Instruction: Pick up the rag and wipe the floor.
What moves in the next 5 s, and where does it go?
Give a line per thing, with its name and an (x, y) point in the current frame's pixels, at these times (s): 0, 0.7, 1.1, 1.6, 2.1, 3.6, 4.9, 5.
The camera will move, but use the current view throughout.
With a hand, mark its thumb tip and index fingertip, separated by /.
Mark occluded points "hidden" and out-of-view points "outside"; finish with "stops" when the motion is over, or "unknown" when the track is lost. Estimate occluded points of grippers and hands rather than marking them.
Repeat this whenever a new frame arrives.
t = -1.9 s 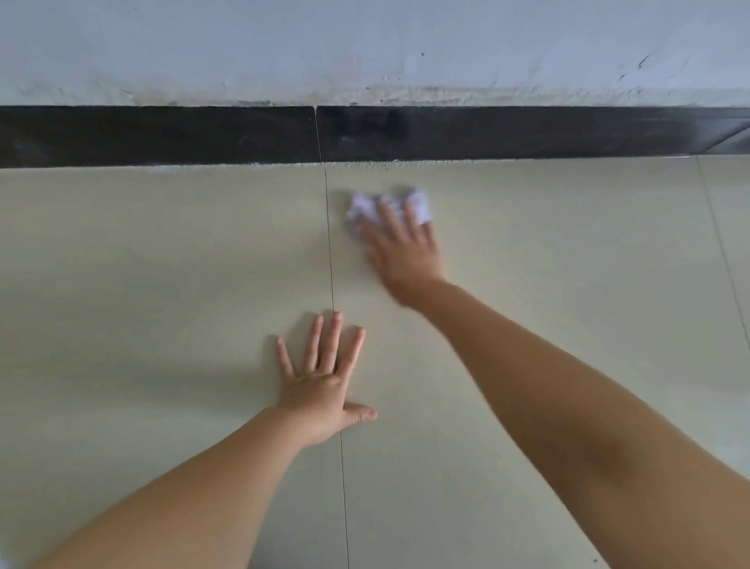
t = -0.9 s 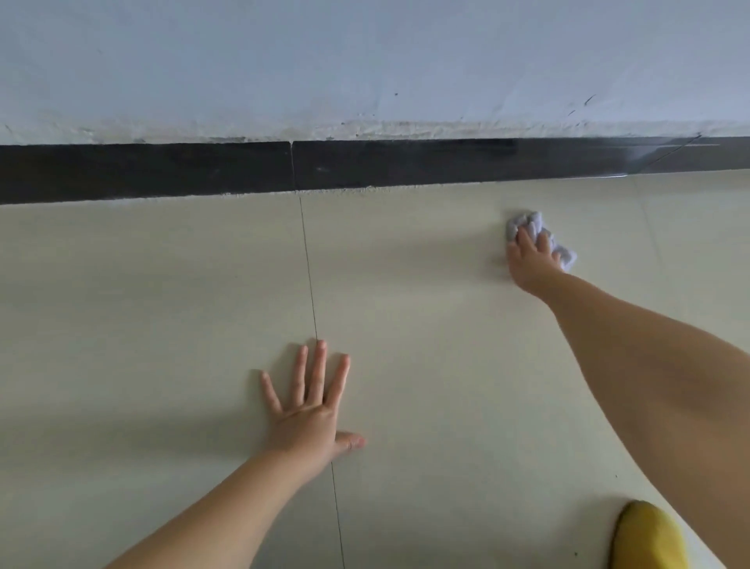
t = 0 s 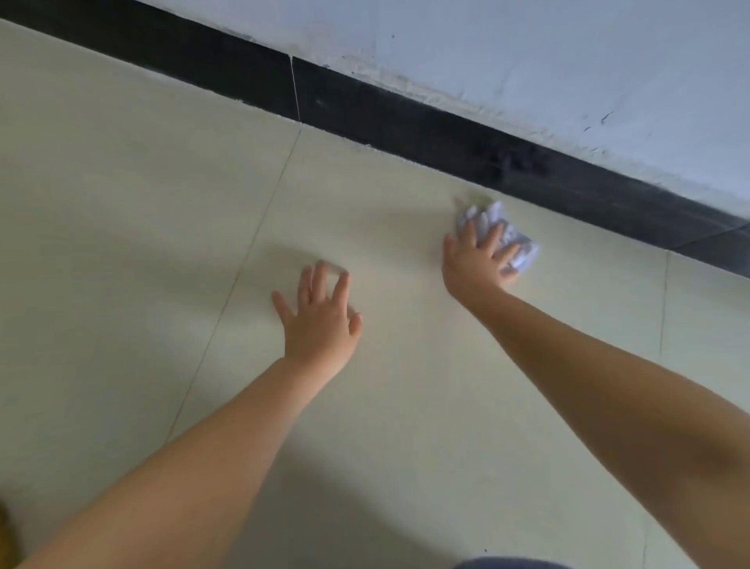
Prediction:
pale lavender rag: (497, 236) (591, 269) (573, 302) (337, 371) (504, 402) (646, 420) (656, 309) (631, 307)
left hand: (354, 308)/(346, 270) (369, 312)/(364, 275) (354, 310)/(352, 279) (335, 296)/(326, 281) (318, 317)/(311, 296) (387, 349)/(379, 318) (378, 353)/(361, 307) (377, 355)/(362, 309)
right hand: (450, 237)/(471, 218) (550, 268)/(568, 246) (542, 317)/(549, 284) (328, 424)/(314, 389) (456, 430)/(472, 386) (584, 402)/(615, 386) (616, 306)/(633, 286) (577, 295)/(597, 283)

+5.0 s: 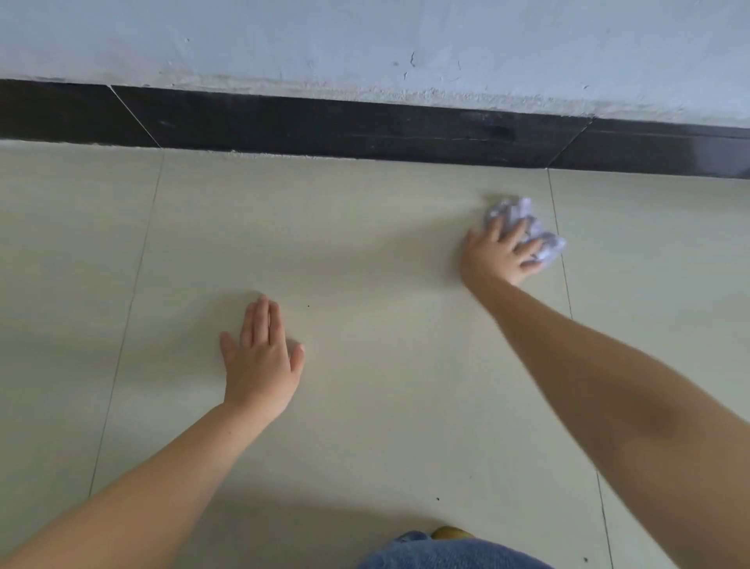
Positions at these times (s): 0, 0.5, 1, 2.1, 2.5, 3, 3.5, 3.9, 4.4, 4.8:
pale lavender rag: (524, 230) (468, 193) (289, 276) (610, 241) (409, 311) (451, 263) (653, 247) (523, 236) (538, 214) (569, 198)
left hand: (295, 346)/(271, 307) (296, 349)/(273, 310) (285, 358)/(272, 330) (322, 307)/(312, 270) (377, 304)/(331, 236) (379, 320)/(337, 235) (378, 317)/(348, 233) (498, 330)/(466, 268) (501, 347)/(466, 282) (467, 370)/(428, 339)
right hand: (472, 234)/(492, 218) (447, 218)/(443, 184) (300, 319)/(278, 297) (579, 252)/(581, 230) (439, 357)/(414, 334) (411, 289)/(425, 256) (616, 245)/(647, 230) (515, 262)/(502, 232) (506, 230)/(510, 200) (540, 210)/(539, 187)

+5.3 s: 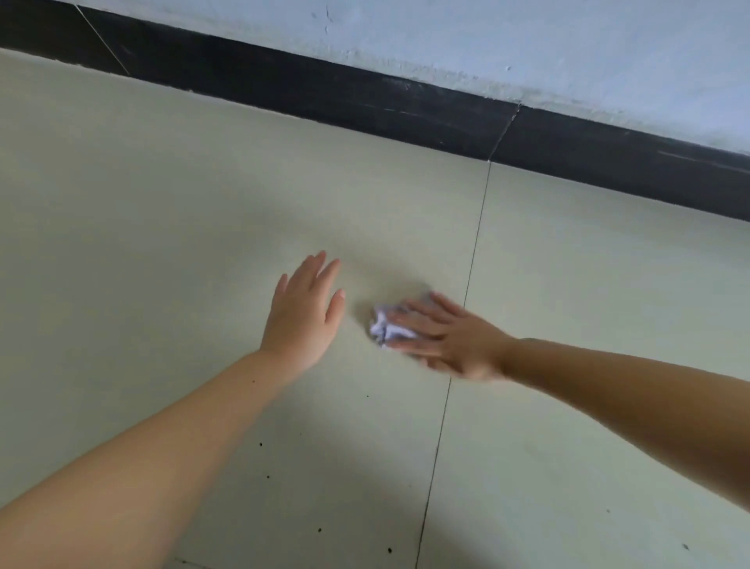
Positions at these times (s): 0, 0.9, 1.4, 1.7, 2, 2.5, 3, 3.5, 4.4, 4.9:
pale lavender rag: (402, 324) (668, 372) (643, 327) (624, 355) (572, 405) (502, 378) (729, 374) outside (659, 242) (668, 212)
left hand: (340, 288)/(334, 261) (433, 336)/(428, 306) (426, 340)/(419, 303) (419, 342)/(421, 301) (422, 339)/(422, 303) (475, 349)/(469, 312) (480, 371)/(456, 320) (476, 375)/(449, 328) (474, 372)/(454, 321) (473, 372)/(449, 321)
right hand: (420, 360)/(391, 337) (614, 361)/(641, 342) (604, 333)/(616, 304) (571, 364)/(596, 337) (546, 441)/(541, 401) (467, 417)/(470, 375) (673, 362)/(696, 347) (749, 334)/outside (614, 243)/(635, 228) (651, 236)/(651, 204)

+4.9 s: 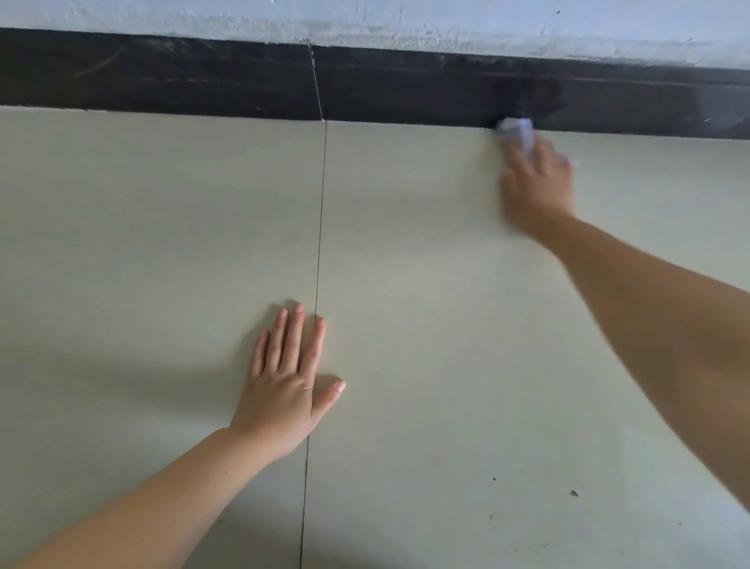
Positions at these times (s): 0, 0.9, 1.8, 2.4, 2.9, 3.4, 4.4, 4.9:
pale lavender rag: (526, 142) (685, 248) (551, 175) (670, 202) outside (545, 359) outside outside
left hand: (338, 368)/(312, 315) (379, 314)/(363, 275) (453, 358)/(404, 265) (450, 347)/(403, 264) (451, 356)/(402, 263) (435, 297)/(409, 264) (528, 319)/(517, 273) (525, 318)/(516, 273)
right hand: (514, 172)/(511, 135) (634, 246)/(659, 225) (515, 197)/(523, 168) (620, 206)/(642, 182) (715, 303)/(737, 286) (525, 396)/(523, 354) (732, 387)/outside (749, 412)/outside

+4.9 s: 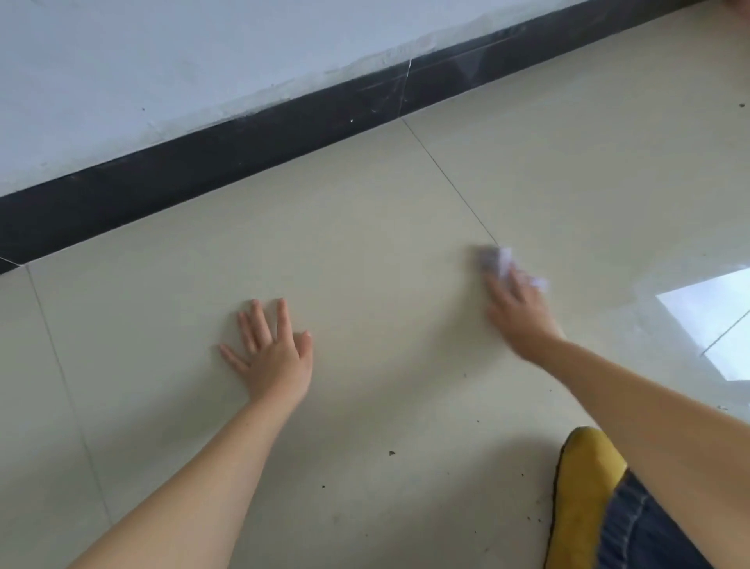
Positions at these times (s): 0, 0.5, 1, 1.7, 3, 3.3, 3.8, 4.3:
pale lavender rag: (507, 270) (337, 349) (411, 254) (387, 179) (508, 161) (498, 240) (496, 264) (624, 184)
left hand: (300, 333)/(277, 300) (293, 325)/(278, 300) (312, 329)/(281, 304) (346, 325)/(315, 309) (454, 284)/(394, 253) (443, 237)/(423, 210) (466, 206)/(443, 186) (472, 207)/(446, 185)
right hand: (495, 304)/(494, 275) (340, 395)/(317, 368) (392, 284)/(385, 257) (372, 203)/(365, 177) (491, 190)/(486, 168) (521, 269)/(494, 252) (501, 304)/(481, 274) (591, 201)/(600, 184)

